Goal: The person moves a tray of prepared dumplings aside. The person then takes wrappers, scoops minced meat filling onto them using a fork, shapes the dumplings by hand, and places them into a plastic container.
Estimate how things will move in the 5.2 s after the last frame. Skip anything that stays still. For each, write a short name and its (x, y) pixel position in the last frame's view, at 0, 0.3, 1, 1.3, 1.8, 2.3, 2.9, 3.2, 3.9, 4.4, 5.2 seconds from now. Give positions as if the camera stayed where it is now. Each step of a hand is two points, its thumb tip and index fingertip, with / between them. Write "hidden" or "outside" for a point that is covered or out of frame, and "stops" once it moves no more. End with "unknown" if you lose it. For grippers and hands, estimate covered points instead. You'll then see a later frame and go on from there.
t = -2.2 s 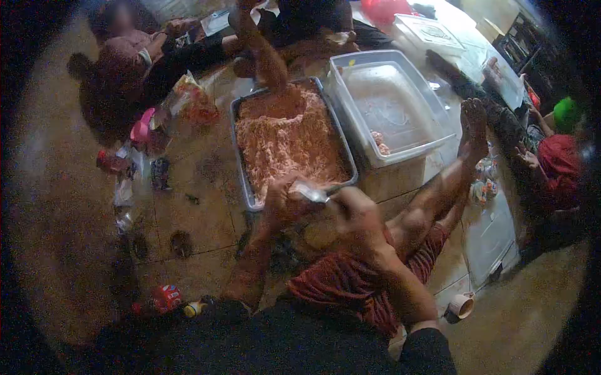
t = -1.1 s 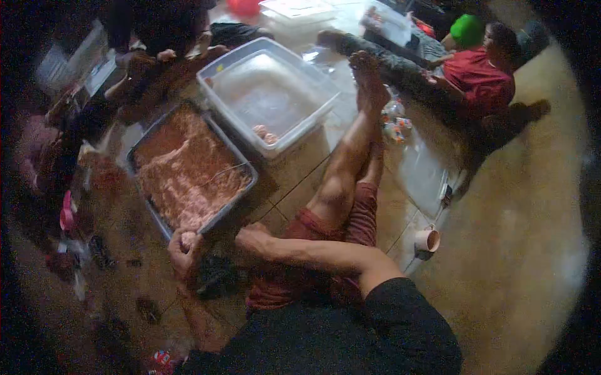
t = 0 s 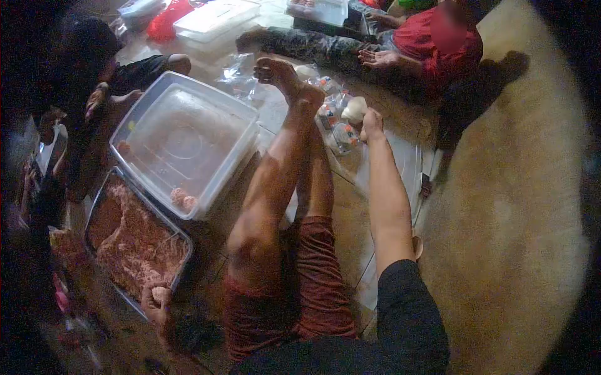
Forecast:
metal fork: (169, 238) (169, 239) (169, 240) (172, 232) (174, 294) (174, 297) (259, 262) (288, 245) hidden hidden (175, 244)
meat-filled dumpling: (160, 294) (158, 293) (165, 320) (165, 321) (156, 310) (156, 309) (147, 169) (170, 190) stops
stack of pale dumpling wrappers: (354, 110) (348, 115) (276, 184) hidden hidden hidden hidden hidden hidden hidden hidden
left hand: (165, 288)/(161, 284) (164, 287)/(159, 282) (179, 317)/(168, 312) (179, 319)/(170, 315) (168, 304)/(163, 301) (170, 306)/(159, 296) (161, 177)/(155, 167) (184, 177)/(172, 182) (199, 313)/(197, 313) (227, 303)/(224, 295) (209, 302)/(202, 295)
right hand: (361, 108)/(356, 106) (362, 115)/(360, 114) (167, 239)/(159, 231) (174, 224)/(164, 224) (176, 308)/(164, 304) (180, 305)/(169, 302) (270, 281)/(265, 272) (297, 262)/(295, 255) (182, 258)/(172, 251) (167, 226)/(161, 223) (169, 249)/(165, 246)

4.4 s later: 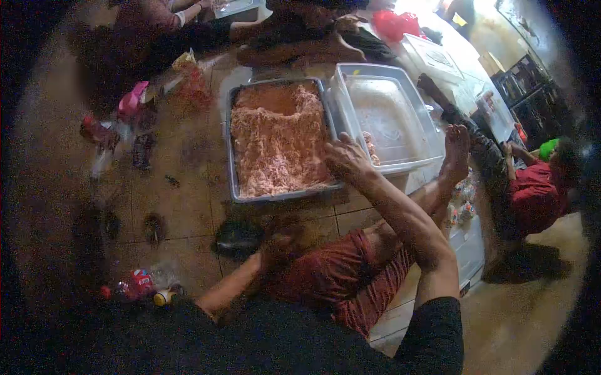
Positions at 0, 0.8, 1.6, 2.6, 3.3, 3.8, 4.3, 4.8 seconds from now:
metal fork: hidden (324, 171) (321, 190) (322, 176) (313, 193) (316, 187) (326, 184) (317, 178)
round dumpling wrapper with filling: hidden (299, 225) (301, 177) (292, 222) (288, 198) (293, 188) (292, 183) (302, 187)
left hand: (295, 245)/(296, 238) (299, 231)/(298, 221) (249, 172)/(298, 163) (273, 189)/(311, 206) (259, 169)/(307, 176) (260, 159)/(304, 163) (264, 154)/(305, 158) (269, 157)/(316, 165)
right hand: (332, 155)/(328, 149) (338, 170)/(336, 166) (335, 205)/(332, 191) (338, 179)/(337, 174) (334, 204)/(326, 190) (329, 201)/(328, 190) (341, 196)/(340, 190) (334, 195)/(331, 186)

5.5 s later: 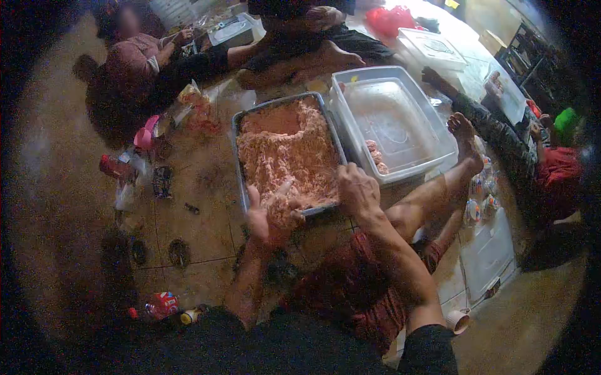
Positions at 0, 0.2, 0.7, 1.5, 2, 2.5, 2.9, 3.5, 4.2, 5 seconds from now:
metal fork: (331, 172) (324, 168) (321, 180) (321, 213) (322, 216) (299, 212) (315, 200) (309, 224) (328, 210) (317, 224)
round dumpling wrapper with filling: (283, 212) (281, 211) (282, 211) (261, 200) (261, 202) (271, 203) (285, 215) (292, 212) (300, 214) (300, 220)
left hand: (247, 187)/(294, 179) (248, 189)/(293, 180) (251, 190)/(291, 186) (225, 190)/(261, 181) (228, 190)/(259, 175) (236, 190)/(274, 180) (257, 188)/(293, 189) (249, 186)/(280, 180) (262, 190)/(308, 185) (271, 191)/(310, 200)
right hand: (342, 176)/(343, 173) (338, 183)/(340, 179) (329, 199)/(328, 189) (335, 228)/(331, 218) (338, 223)/(335, 214) (321, 229)/(315, 218) (335, 212)/(331, 201) (331, 240)/(323, 227) (344, 230)/(339, 215) (338, 239)/(331, 226)

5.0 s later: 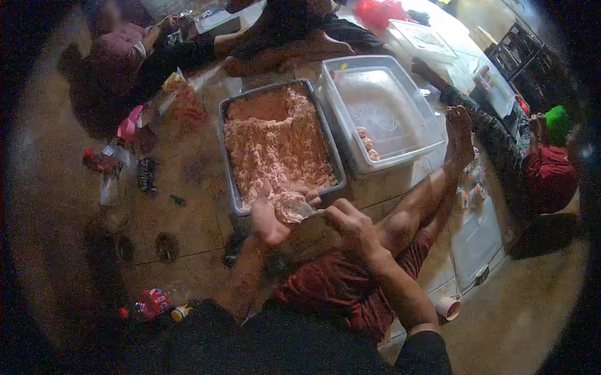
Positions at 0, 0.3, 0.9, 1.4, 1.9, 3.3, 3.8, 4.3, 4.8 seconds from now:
metal fork: (309, 211) (338, 181) (291, 180) (291, 195) (302, 196) (315, 189) (301, 193) (303, 204) (314, 205)
round dumpling wrapper with filling: (291, 207) (228, 200) (251, 210) (268, 203) (275, 202) (280, 200) (270, 183) (282, 196) (273, 198)
left hand: (261, 178)/(302, 186) (206, 183)/(239, 181) (221, 188)/(261, 187) (238, 181)/(276, 180) (242, 176)/(281, 178) (263, 194)/(281, 195) (291, 192)/(285, 180) (304, 196)/(293, 181) (294, 203)/(282, 174)
right hand: (331, 226)/(324, 213) (355, 189)/(350, 179) (307, 185)/(303, 175) (311, 202)/(291, 186) (325, 199)/(321, 187) (326, 199)/(319, 191) (319, 209)/(313, 195) (309, 220)/(302, 209) (317, 223)/(310, 219)

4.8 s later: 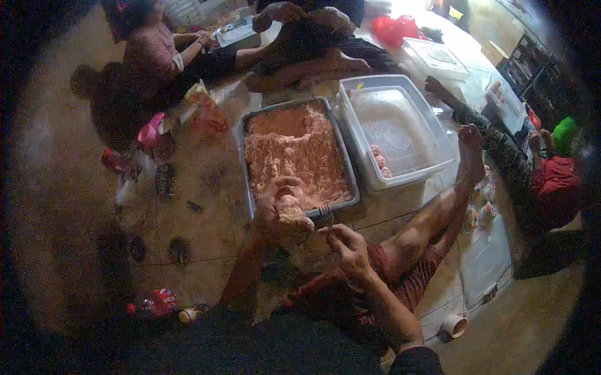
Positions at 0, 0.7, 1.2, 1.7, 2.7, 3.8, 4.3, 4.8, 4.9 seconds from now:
metal fork: (328, 218) (319, 228) (321, 221) (332, 221) (346, 219) (318, 224) (344, 204) (321, 204) (315, 204)
round dumpling wrapper with filling: (289, 209) (290, 207) (302, 211) (292, 206) (281, 212) (300, 216) (271, 218) (275, 222) (283, 222)
left hand: (309, 214)/(299, 188) (309, 217)/(300, 201) (321, 222)/(312, 200) (311, 219)/(309, 201) (304, 220)/(298, 212) (314, 224)/(311, 211) (291, 228)/(283, 218) (295, 232)/(287, 225) (304, 229)/(296, 221)
right hand: (330, 235)/(323, 231) (330, 245)/(320, 236) (341, 237)/(338, 224) (352, 232)/(352, 225) (349, 230)/(349, 231) (340, 234)/(338, 227) (363, 216)/(362, 209) (339, 213)/(335, 202) (333, 214)/(331, 206)

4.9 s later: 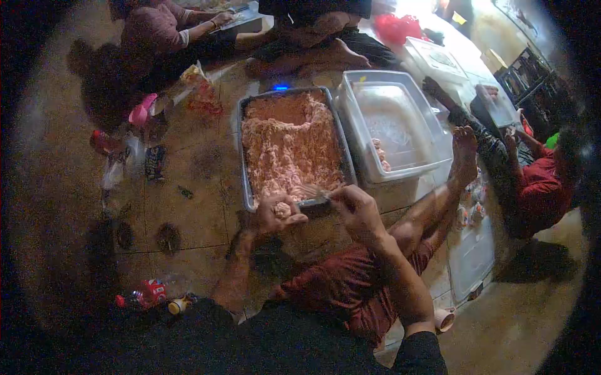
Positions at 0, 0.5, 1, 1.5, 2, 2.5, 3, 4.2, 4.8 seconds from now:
metal fork: (317, 193) (315, 207) (313, 204) (317, 201) (317, 202) (314, 203) (331, 202) (304, 197) (297, 181)
round dumpling wrapper with filling: (283, 210) (296, 198) (295, 200) (293, 196) (293, 200) (293, 200) (286, 201) (275, 200) (268, 203)
left hand: (304, 218)/(296, 210) (309, 207)/(303, 198) (310, 206)/(303, 199) (306, 207)/(298, 193) (307, 204)/(304, 194) (311, 210)/(304, 195) (304, 210)/(301, 194) (293, 208)/(283, 195) (284, 204)/(281, 197)
right hand: (336, 204)/(334, 196) (333, 216)/(335, 210) (332, 221)/(333, 211) (335, 215)/(335, 208) (333, 215)/(334, 210) (330, 218)/(332, 211) (343, 216)/(345, 212) (323, 206)/(323, 198) (315, 191)/(313, 185)

